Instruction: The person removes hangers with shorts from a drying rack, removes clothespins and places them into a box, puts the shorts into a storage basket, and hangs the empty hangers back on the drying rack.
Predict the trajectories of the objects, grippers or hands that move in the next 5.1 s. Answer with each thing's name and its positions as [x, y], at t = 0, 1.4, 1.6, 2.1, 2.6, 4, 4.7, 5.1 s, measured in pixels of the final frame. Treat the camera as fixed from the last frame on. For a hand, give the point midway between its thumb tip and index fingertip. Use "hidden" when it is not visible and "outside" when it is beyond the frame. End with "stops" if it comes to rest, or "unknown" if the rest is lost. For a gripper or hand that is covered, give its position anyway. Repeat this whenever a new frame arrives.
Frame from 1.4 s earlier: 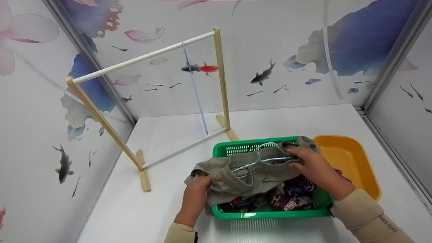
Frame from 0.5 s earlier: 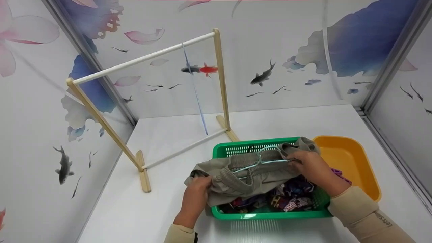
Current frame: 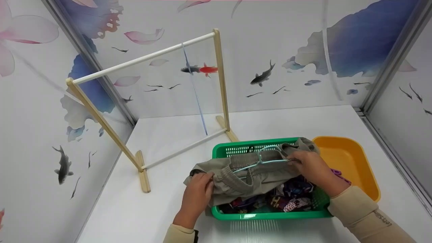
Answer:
khaki shorts: [253, 175] [255, 173] [257, 172] [258, 172] [261, 173] [272, 172] [275, 173] [276, 174]
mint green hanger: [261, 166] [272, 157] [275, 156] [279, 156] [283, 156] [299, 146] [306, 147] [317, 141]
left hand: [217, 178] [234, 166] [237, 165] [244, 163] [244, 165] [233, 158] [228, 159] [225, 159]
right hand: [290, 163] [305, 155] [309, 154] [313, 155] [316, 156] [336, 150] [342, 154] [347, 154]

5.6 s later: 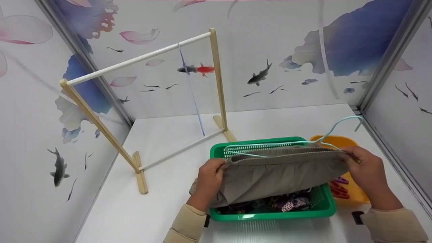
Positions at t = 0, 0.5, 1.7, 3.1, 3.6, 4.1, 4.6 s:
mint green hanger: [307, 144] [301, 148] [289, 158] [284, 163] [282, 167] [273, 172] [268, 172]
left hand: [231, 164] [234, 172] [230, 184] [238, 175] stops
right hand: [342, 154] [340, 156] [328, 162] [326, 165] [321, 168] [314, 169] [310, 169]

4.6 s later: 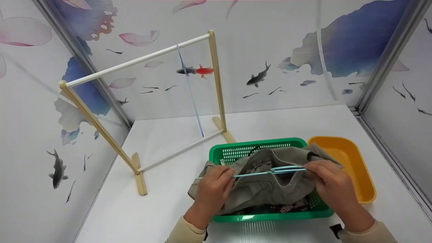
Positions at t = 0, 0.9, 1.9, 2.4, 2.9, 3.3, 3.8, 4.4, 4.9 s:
mint green hanger: [267, 173] [263, 173] [255, 173] [247, 173] [241, 174] [238, 173] [234, 174] [226, 172] [227, 173]
left hand: [238, 175] [231, 175] [222, 173] [214, 173] [209, 174] [207, 174] [203, 175] [192, 177] [194, 177]
right hand: [309, 169] [301, 172] [300, 173] [301, 173] [301, 173] [303, 172] [306, 171] [304, 173] [297, 178]

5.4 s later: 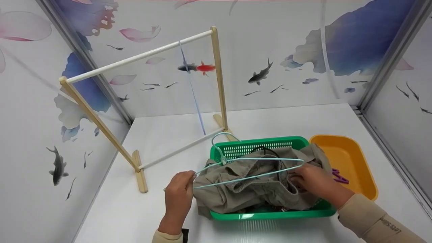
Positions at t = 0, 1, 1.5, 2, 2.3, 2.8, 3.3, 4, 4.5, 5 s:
mint green hanger: [229, 170] [230, 168] [226, 165] [221, 161] [213, 158] [194, 150] [165, 137] [137, 127] [145, 128] [156, 126]
left hand: [197, 175] [197, 173] [195, 171] [189, 170] [183, 168] [166, 165] [144, 161] [126, 163] [138, 162] [154, 157]
right hand: [292, 179] [287, 182] [294, 180] [300, 178] [310, 179] [326, 189] [330, 194] stops

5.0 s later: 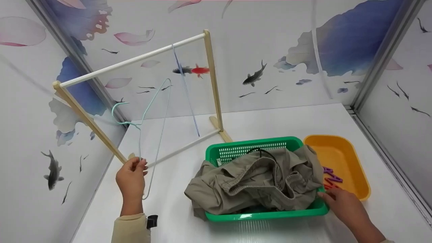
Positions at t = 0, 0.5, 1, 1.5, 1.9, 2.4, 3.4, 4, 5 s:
mint green hanger: [150, 128] [151, 125] [153, 117] [149, 104] [146, 97] [144, 94] [141, 99] [145, 100] [145, 100]
left hand: [149, 159] [158, 150] [163, 139] [163, 125] [159, 116] [157, 113] [154, 116] [151, 128] [198, 177]
right hand: [322, 196] [321, 196] [321, 195] [321, 196] [321, 196] [321, 196] [320, 192] [319, 186] [313, 168]

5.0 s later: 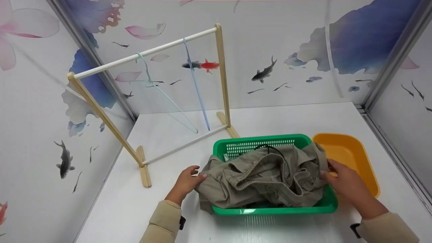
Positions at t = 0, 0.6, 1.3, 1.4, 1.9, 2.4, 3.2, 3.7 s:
left hand: [206, 171] [213, 171] [216, 170] [219, 168] [250, 160] [265, 166] [265, 171] [263, 168]
right hand: [321, 166] [308, 162] [297, 167] [296, 167] [290, 171] [288, 175] [280, 180] [282, 177]

